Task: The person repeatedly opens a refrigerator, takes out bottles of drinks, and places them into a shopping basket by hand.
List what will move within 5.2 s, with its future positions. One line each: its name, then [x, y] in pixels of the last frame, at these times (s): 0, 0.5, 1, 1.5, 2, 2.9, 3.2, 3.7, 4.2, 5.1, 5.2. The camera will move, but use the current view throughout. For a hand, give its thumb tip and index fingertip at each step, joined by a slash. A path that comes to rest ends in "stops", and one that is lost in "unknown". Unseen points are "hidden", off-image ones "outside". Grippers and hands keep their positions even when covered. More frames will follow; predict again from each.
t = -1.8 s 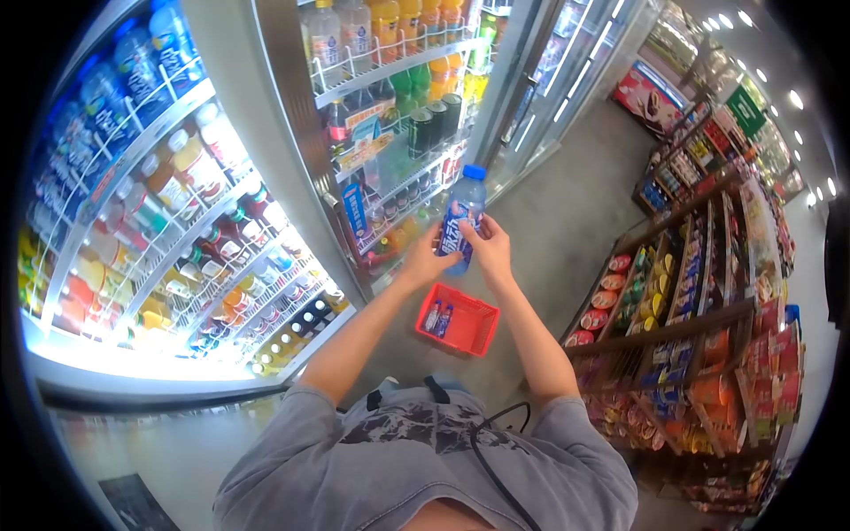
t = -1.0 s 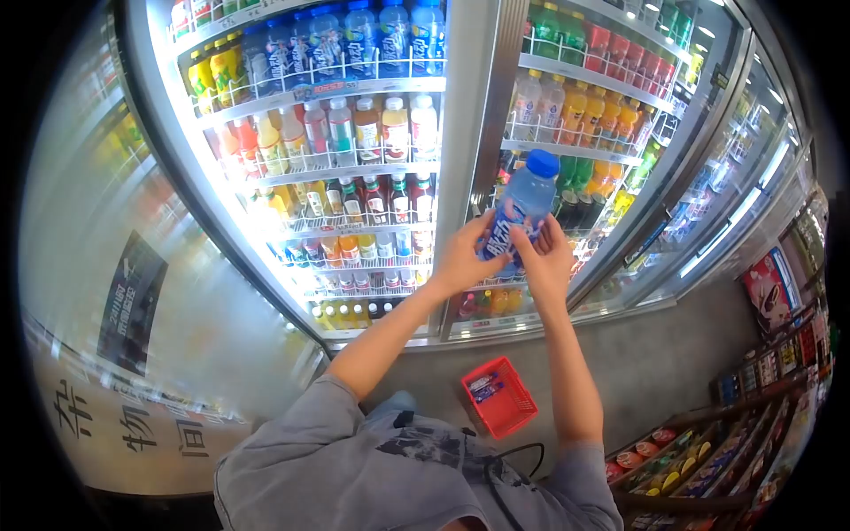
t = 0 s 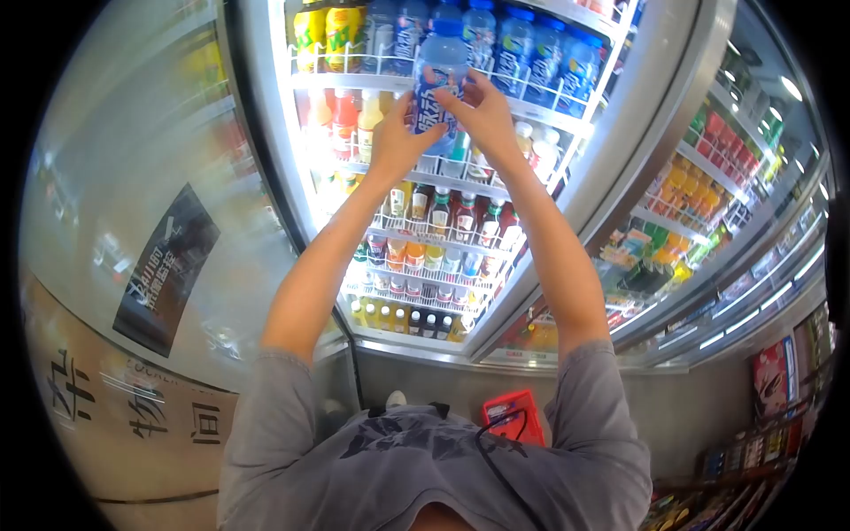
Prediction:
blue drink bottle with dark blue label: [438, 85] [448, 18] [447, 14] [438, 28] [438, 33] [438, 35] [445, 37] stops
left hand: [443, 127]/[415, 93] [442, 49]/[420, 12] [445, 42]/[427, 10] [442, 44]/[425, 18] [440, 46]/[420, 31] [438, 59]/[416, 55] [462, 54]/[446, 35] [659, 197]/[661, 181] [665, 372]/[676, 350] [531, 413]/[534, 404] [523, 417]/[526, 407]
right hand: [437, 96]/[466, 70] [437, 35]/outside [439, 29]/[471, 0] [440, 21]/outside [431, 34]/[459, 12] [438, 56]/[451, 45] [477, 89]/[488, 73] [682, 260]/[685, 246] [684, 402]/[696, 394] [548, 430]/[550, 432] [542, 430]/[544, 432]

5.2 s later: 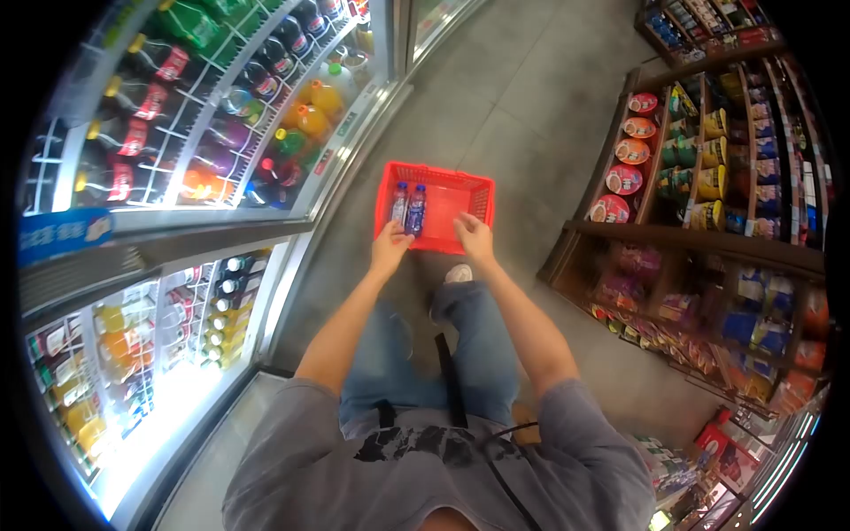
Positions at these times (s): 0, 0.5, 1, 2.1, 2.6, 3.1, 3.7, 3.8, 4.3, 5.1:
blue drink bottle with dark blue label: [416, 211] [416, 211] [419, 210] [424, 207] [433, 222] [383, 333] hidden hidden hidden hidden
left hand: [411, 238]/[399, 220] [425, 223]/[414, 215] [426, 220]/[414, 217] [425, 216]/[424, 212] [441, 248]/[430, 220] [410, 452]/[361, 325] unknown
right hand: [454, 220]/[462, 212] [442, 206]/[450, 204] [432, 207]/[439, 203] [429, 207]/[423, 209] [441, 229]/[445, 216] [392, 336]/[417, 234] unknown

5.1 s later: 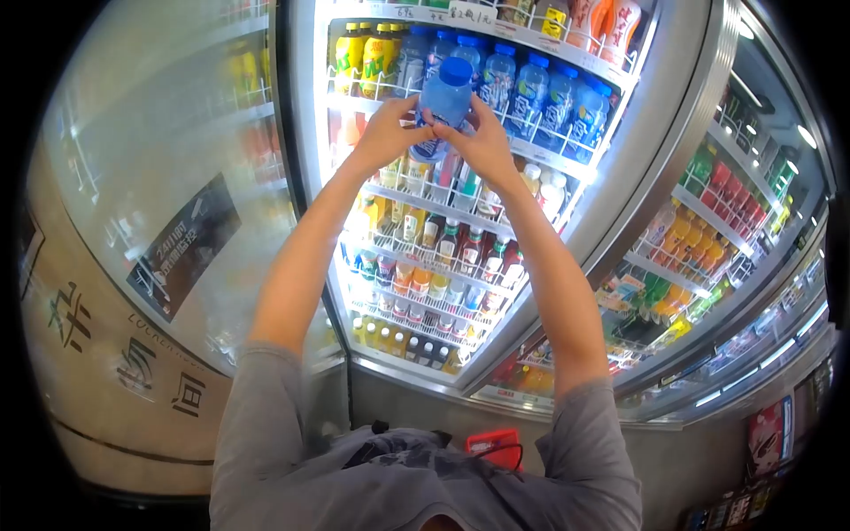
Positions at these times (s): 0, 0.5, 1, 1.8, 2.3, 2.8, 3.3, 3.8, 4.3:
blue drink bottle with dark blue label: [441, 112] [422, 55] [430, 52] [426, 68] stops
left hand: [436, 130]/[427, 104] [420, 72]/[415, 50] [426, 70]/[420, 49] [423, 77]/[418, 77] [428, 78]/[413, 63] [557, 239]/[562, 219] [622, 391]/[630, 377] [518, 436]/[516, 431] [504, 444]/[506, 439]
right hand: [437, 130]/[463, 90] [419, 71]/[441, 38] [430, 66]/[443, 42] [425, 71]/[441, 61] [453, 125]/[461, 114] [595, 289]/[601, 278] [634, 434]/[645, 427] [531, 484]/[535, 484] [509, 458]/[510, 460]

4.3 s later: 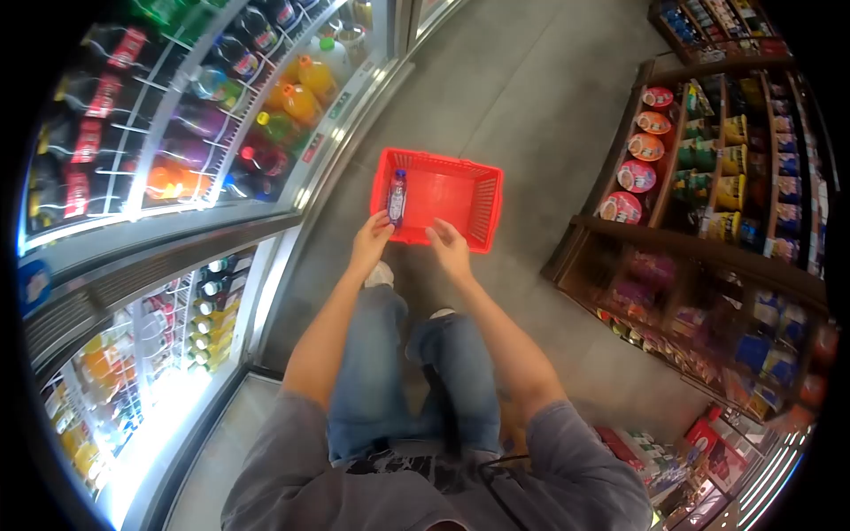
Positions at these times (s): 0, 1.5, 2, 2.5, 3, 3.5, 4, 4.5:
blue drink bottle with pale lime label: [397, 198] [419, 192] [436, 219] hidden hidden hidden hidden hidden
left hand: [392, 226]/[384, 209] [418, 212]/[408, 200] [432, 291]/[416, 216] unknown
right hand: [429, 230]/[435, 220] [419, 199]/[424, 196] [463, 252]/[450, 204] unknown

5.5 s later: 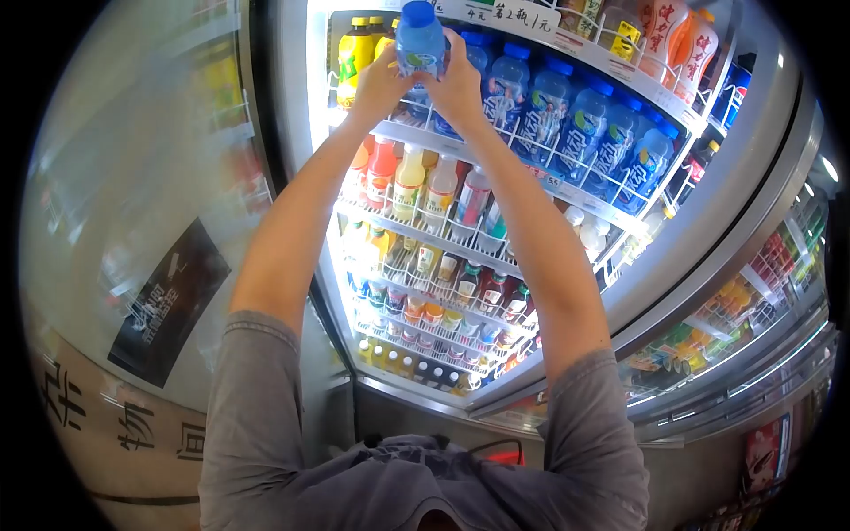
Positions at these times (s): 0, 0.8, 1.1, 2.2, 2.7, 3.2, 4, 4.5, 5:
blue drink bottle with pale lime label: [420, 50] [413, 68] [412, 74] [424, 73] [423, 81] stops
left hand: [421, 76]/[409, 51] [406, 78]/[395, 65] [409, 88]/[402, 72] [431, 83]/[415, 66] [451, 154]/[428, 131] [452, 257]/[449, 225] [505, 321]/[499, 285] [428, 241]/[421, 201] [405, 127]/[392, 100]
right hand: [418, 72]/[446, 32] [408, 51]/[439, 17] [407, 61]/[437, 31] [437, 105]/[453, 80] [517, 246]/[523, 228] [539, 290]/[544, 257] [567, 348]/[569, 303] [497, 264]/[506, 213] [463, 134]/[475, 112]

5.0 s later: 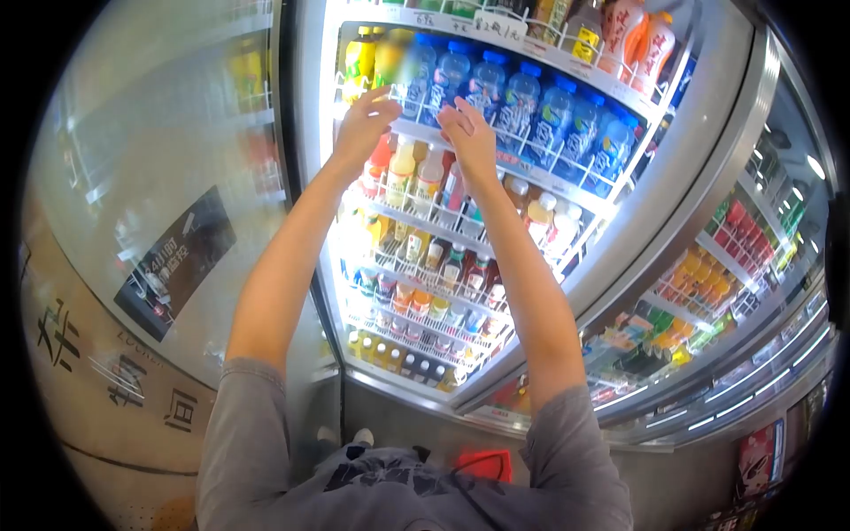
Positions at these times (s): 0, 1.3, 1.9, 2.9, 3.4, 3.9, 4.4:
left hand: [399, 110]/[390, 91] [425, 84]/[396, 68] [429, 80]/[408, 53] unknown
right hand: [443, 116]/[455, 103] [423, 56]/[441, 41] [415, 57]/[432, 50] unknown

